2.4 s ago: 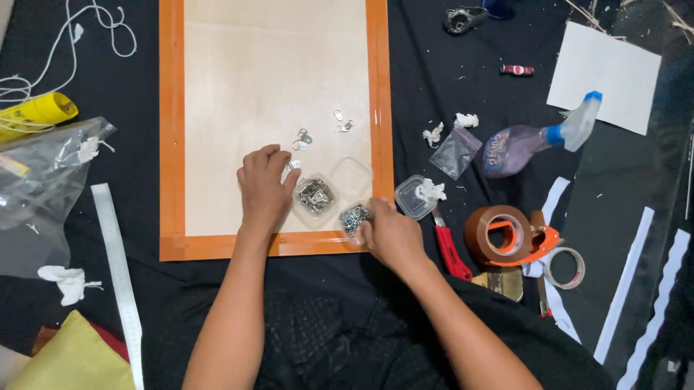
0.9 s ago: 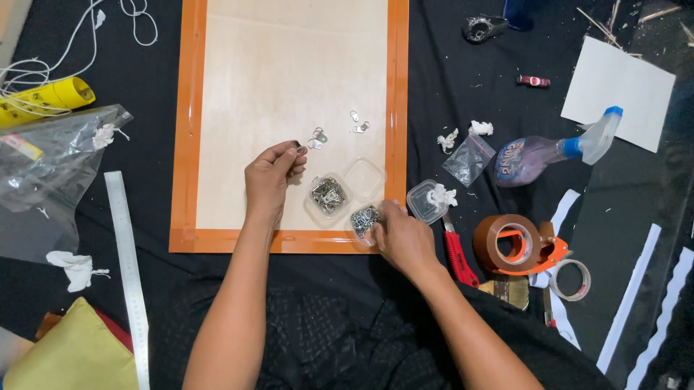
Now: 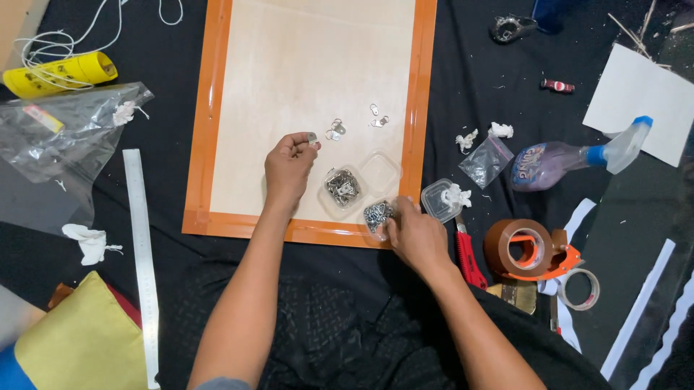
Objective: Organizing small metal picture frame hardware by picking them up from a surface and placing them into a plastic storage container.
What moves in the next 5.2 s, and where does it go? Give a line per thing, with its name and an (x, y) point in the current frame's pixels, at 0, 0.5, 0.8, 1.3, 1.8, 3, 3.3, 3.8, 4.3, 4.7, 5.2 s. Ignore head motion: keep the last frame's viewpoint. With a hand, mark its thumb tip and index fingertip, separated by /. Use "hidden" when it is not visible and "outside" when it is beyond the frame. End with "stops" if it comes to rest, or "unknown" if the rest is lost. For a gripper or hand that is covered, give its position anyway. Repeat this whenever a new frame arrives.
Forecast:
metal D-ring picture hanger: (311, 139) (315, 139) (317, 138) (316, 138) (318, 138) (328, 141) (321, 136) (128, 103) (158, 116) (175, 124) (181, 124)
left hand: (314, 150)/(313, 139) (315, 150)/(317, 140) (316, 151)/(316, 139) (315, 151)/(317, 140) (317, 151)/(319, 140) (321, 149)/(323, 149) (314, 144)/(318, 144) (129, 115)/(142, 116) (157, 127)/(165, 129) (176, 134)/(178, 146) (175, 136)/(181, 140)
right hand: (391, 223)/(400, 208) (391, 222)/(399, 209) (391, 223)/(399, 208) (391, 223)/(399, 205) (384, 224)/(380, 214) (393, 211)/(391, 203) (394, 213)/(402, 197) (376, 211)/(385, 207) (385, 209)/(390, 202) stops

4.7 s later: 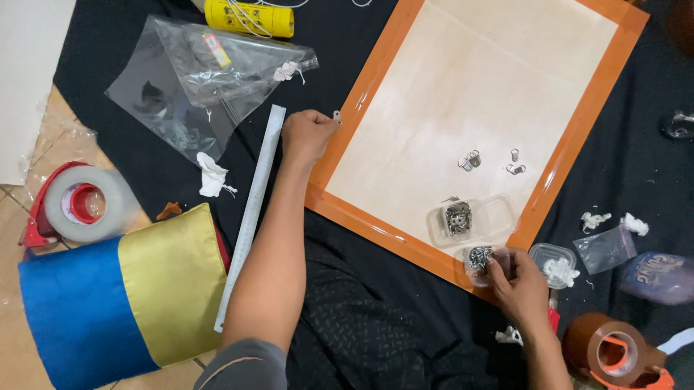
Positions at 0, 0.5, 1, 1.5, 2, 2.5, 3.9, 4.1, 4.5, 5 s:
left hand: (334, 124)/(330, 134) (334, 125)/(335, 130) (336, 112)/(329, 116) (343, 114)/(334, 119) (340, 118)/(336, 122) (337, 115)/(335, 119) (344, 115)/(340, 113) (336, 110)/(336, 112) (345, 111)/(339, 114) (338, 106)/(338, 115)

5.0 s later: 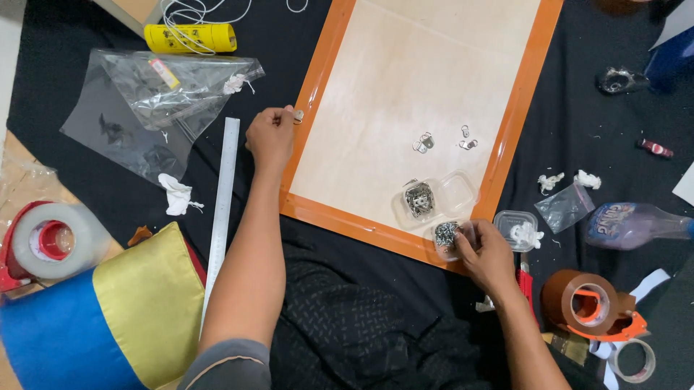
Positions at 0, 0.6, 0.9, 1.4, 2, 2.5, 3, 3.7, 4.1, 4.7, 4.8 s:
metal D-ring picture hanger: (298, 116) (298, 115) (298, 116) (298, 116) (298, 117) (297, 116) (298, 118) (298, 120) (307, 125) (325, 136) (325, 136)
left hand: (288, 111)/(290, 120) (294, 118)/(292, 121) (293, 119)/(291, 121) (294, 118)/(291, 121) (301, 121)/(292, 122) (301, 122)/(291, 122) (300, 124)/(291, 125) (302, 127)/(292, 127) (343, 133)/(323, 117) (415, 195)/(415, 180) (432, 203)/(432, 190)
right hand: (456, 238)/(464, 233) (458, 237)/(464, 231) (458, 237)/(464, 232) (457, 237)/(463, 232) (458, 238)/(465, 233) (457, 238)/(464, 232) (458, 238)/(464, 233) (458, 240)/(465, 235) (458, 241)/(466, 240) (480, 242)/(479, 231) (486, 240)/(485, 229)

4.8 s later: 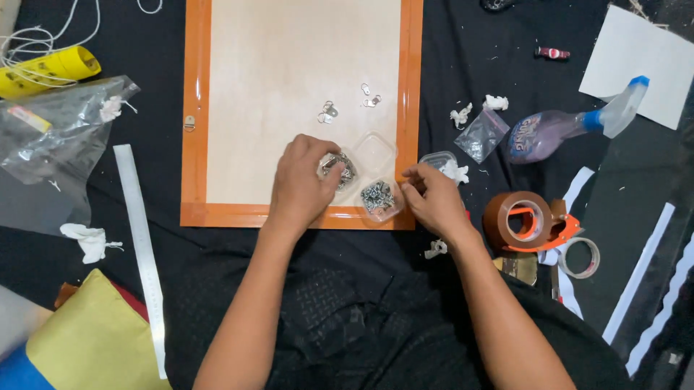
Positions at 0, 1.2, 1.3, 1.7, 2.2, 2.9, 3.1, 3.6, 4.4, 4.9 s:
left hand: (341, 168)/(338, 154) (341, 143)/(336, 128) (341, 143)/(337, 130) (341, 142)/(337, 131) (384, 194)/(392, 185) (384, 184)/(391, 190) (381, 184)/(384, 189) (354, 169)/(354, 165) (367, 179)/(365, 185) (361, 178)/(360, 183)
right hand: (405, 188)/(405, 177) (388, 211)/(391, 200) (385, 210)/(389, 200) (390, 208)/(391, 199) (395, 193)/(402, 189) (397, 193)/(404, 181) (403, 191)/(406, 182) (419, 182)/(417, 174) (386, 208)/(388, 203) (379, 218)/(375, 217)

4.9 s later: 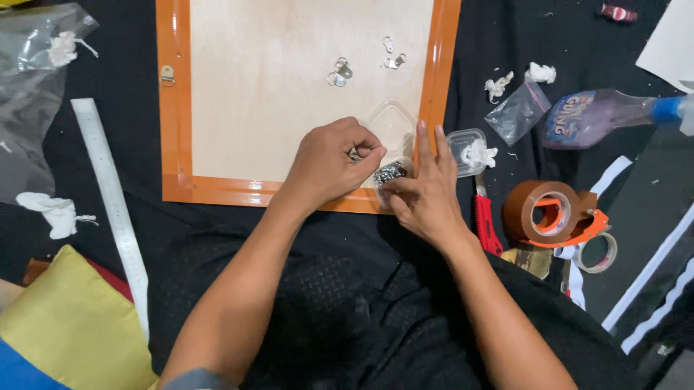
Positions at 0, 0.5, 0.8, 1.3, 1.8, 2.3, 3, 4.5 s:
left hand: (378, 152)/(375, 158) (388, 156)/(381, 160) (384, 156)/(386, 154) (398, 153)/(393, 159) (359, 116)/(360, 102) (366, 118)/(366, 106) (399, 161)/(401, 155) (279, 73)/(284, 67)
right hand: (387, 192)/(383, 190) (381, 183)/(383, 173) (393, 177)/(396, 172) (402, 161)/(406, 153) (404, 177)/(407, 174) (377, 167)/(384, 161) (412, 161)/(414, 160) outside

